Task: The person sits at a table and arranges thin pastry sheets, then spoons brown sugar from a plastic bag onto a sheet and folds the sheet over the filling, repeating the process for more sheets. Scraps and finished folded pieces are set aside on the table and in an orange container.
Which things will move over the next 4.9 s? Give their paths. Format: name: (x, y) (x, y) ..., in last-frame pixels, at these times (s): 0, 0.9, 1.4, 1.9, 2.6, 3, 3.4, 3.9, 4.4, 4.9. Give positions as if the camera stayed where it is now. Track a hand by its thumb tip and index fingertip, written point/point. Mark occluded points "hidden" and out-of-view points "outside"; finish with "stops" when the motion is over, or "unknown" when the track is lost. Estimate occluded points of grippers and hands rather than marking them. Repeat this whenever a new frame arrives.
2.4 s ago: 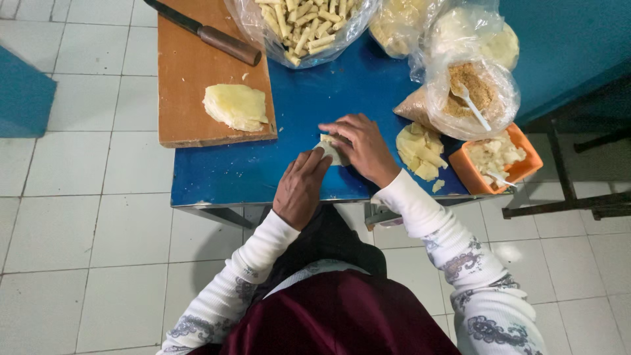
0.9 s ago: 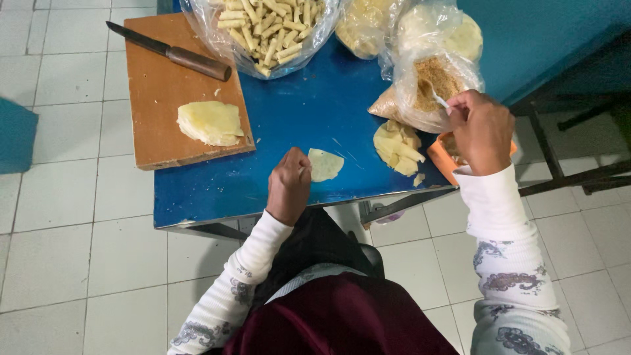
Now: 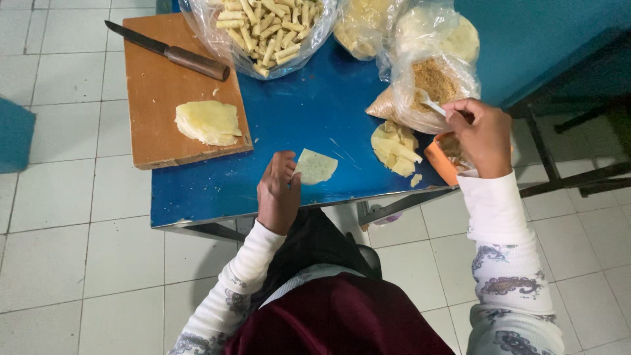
white plastic spoon: (434, 106) (335, 167) (342, 159) (439, 102) stops
left hand: (297, 174)/(292, 154) (299, 172)/(290, 151) (305, 171)/(296, 150) (309, 179)/(305, 163) (322, 188)/(315, 165) (323, 188)/(315, 170) (307, 168)/(311, 167) (315, 171)/(314, 170) (310, 162)/(308, 165) (288, 156)/(284, 149)
right hand: (450, 113)/(447, 107) (357, 169)/(354, 164) (378, 164)/(372, 159) (403, 128)/(397, 122) (337, 177)/(324, 161) (334, 176)/(323, 162) (322, 161)/(322, 156) (324, 173)/(324, 165) (320, 168)/(322, 160) (329, 171)/(313, 149)

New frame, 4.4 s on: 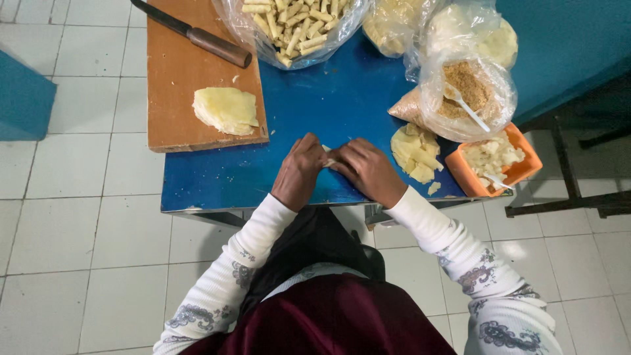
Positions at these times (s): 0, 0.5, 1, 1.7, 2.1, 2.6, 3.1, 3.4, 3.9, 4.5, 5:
stack of pastry sheets: (226, 110) (226, 110) (229, 109) (236, 108) (306, 128) (308, 141) (306, 146) (304, 146) (303, 153) (304, 160) (295, 162)
single pastry sheet: hidden hidden hidden hidden hidden (324, 133) (334, 109) (334, 116) stops
single pastry sheet: hidden hidden hidden hidden hidden hidden hidden hidden (324, 147) (355, 127) (340, 122)
left hand: (323, 158)/(321, 161) (302, 150)/(299, 142) (226, 94)/(195, 91) (237, 86)/(208, 75) (288, 126)/(300, 121) (308, 142)/(306, 130) (299, 155)/(293, 131) (309, 158)/(297, 138) (312, 156)/(298, 137) (299, 157)/(295, 145) (285, 162)/(281, 151)
right hand: (334, 165)/(336, 156) (343, 168)/(328, 145) (332, 149)/(312, 119) (277, 23)/(268, 10) (314, 138)/(318, 127) (336, 136)/(333, 138) (348, 116)/(346, 108) (324, 154)/(327, 144) (338, 145)/(338, 150) (371, 112)/(368, 114) (345, 140)/(343, 132)

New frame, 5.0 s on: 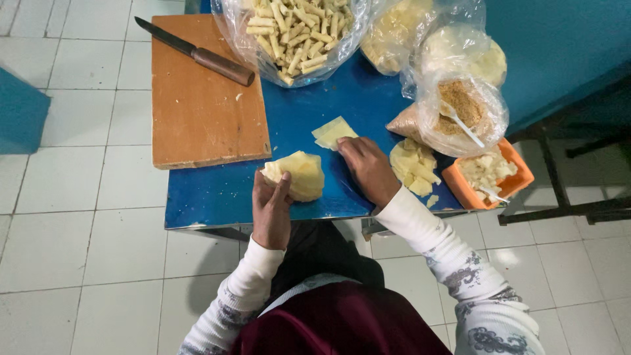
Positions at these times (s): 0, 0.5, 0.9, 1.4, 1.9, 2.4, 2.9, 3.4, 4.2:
stack of pastry sheets: (295, 176) (305, 173) (306, 172) (308, 178) (310, 180) (313, 191) (307, 192) (306, 189) (321, 187)
single pastry sheet: hidden hidden hidden (325, 171) (342, 170) (332, 184) (332, 187) (334, 185) (343, 167)
left hand: (285, 176)/(281, 164) (288, 171)/(292, 161) (307, 175)/(297, 164) (306, 176)/(298, 173) (307, 179)/(300, 170) (326, 182)/(322, 186) (313, 177)/(314, 189) (314, 169)/(308, 180) (336, 176)/(330, 181)
right hand: (344, 154)/(341, 146) (322, 178)/(324, 162) (320, 179)/(325, 166) (334, 169)/(334, 170) (353, 164)/(346, 156) (333, 181)/(325, 165) (342, 181)/(345, 185) (349, 176)/(343, 177) (351, 157)/(345, 159)

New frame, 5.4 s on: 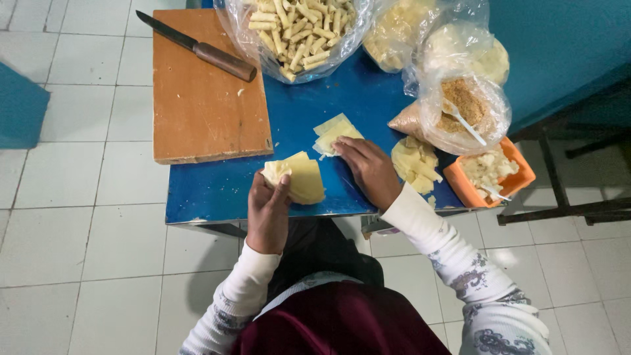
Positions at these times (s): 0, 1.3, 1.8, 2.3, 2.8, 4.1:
stack of pastry sheets: (295, 177) (311, 171) (313, 170) (313, 176) (296, 173) (314, 170)
single pastry sheet: hidden hidden hidden (333, 168) (336, 147) (343, 145)
left hand: (284, 173)/(282, 167) (302, 178)/(295, 162) (317, 180)/(303, 156) (320, 175)/(303, 158) (284, 177)/(275, 162) (307, 179)/(302, 163)
right hand: (343, 157)/(335, 145) (327, 179)/(331, 167) (329, 175)/(332, 165) (343, 167)/(341, 169) (352, 154)/(349, 147) (323, 182)/(327, 171)

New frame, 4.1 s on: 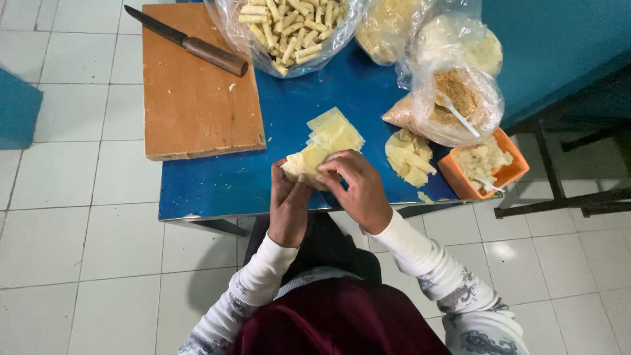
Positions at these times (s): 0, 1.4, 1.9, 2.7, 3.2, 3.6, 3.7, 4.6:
left hand: (302, 174)/(297, 159) (302, 173)/(294, 155) (315, 173)/(303, 157) (319, 172)/(308, 155) (312, 167)/(312, 165) (315, 168)/(312, 162) (315, 170)/(311, 160) (317, 170)/(303, 162)
right hand: (318, 177)/(322, 166) (319, 180)/(324, 164) (328, 175)/(328, 171) (333, 170)/(330, 170) (329, 172)/(332, 167) (327, 172)/(332, 167) (326, 173)/(331, 167) (342, 170)/(340, 163)

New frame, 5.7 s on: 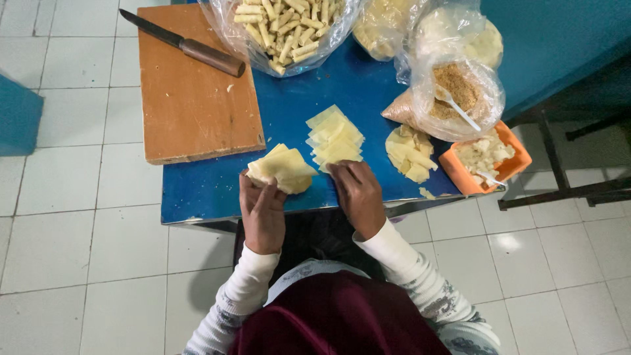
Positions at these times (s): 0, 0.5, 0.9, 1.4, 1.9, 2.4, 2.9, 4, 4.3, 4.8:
stack of pastry sheets: (283, 169) (295, 168) (305, 173) (315, 170) (297, 175) (282, 172) (292, 172) (308, 172) (307, 172) (294, 176)
single pastry sheet: hidden hidden hidden hidden (350, 171) (336, 167) (335, 170) hidden hidden (334, 172)
single pastry sheet: hidden hidden hidden hidden hidden hidden hidden (321, 171) (319, 175) (357, 162)
left hand: (271, 180)/(259, 161) (292, 182)/(281, 161) (310, 183)/(299, 162) (320, 181)/(310, 167) (291, 171)/(288, 159) (273, 176)/(266, 168) (280, 175)/(278, 164) (314, 176)/(301, 166) (312, 176)/(302, 165) (289, 172)/(282, 162)
right hand: (335, 174)/(331, 165) (327, 180)/(328, 165) (327, 169)/(328, 168) (329, 179)/(332, 168) (364, 162)/(356, 158) (341, 179)/(334, 166) (340, 183)/(332, 168) (328, 173)/(323, 174) (327, 174)/(325, 176) (377, 153)/(374, 150)

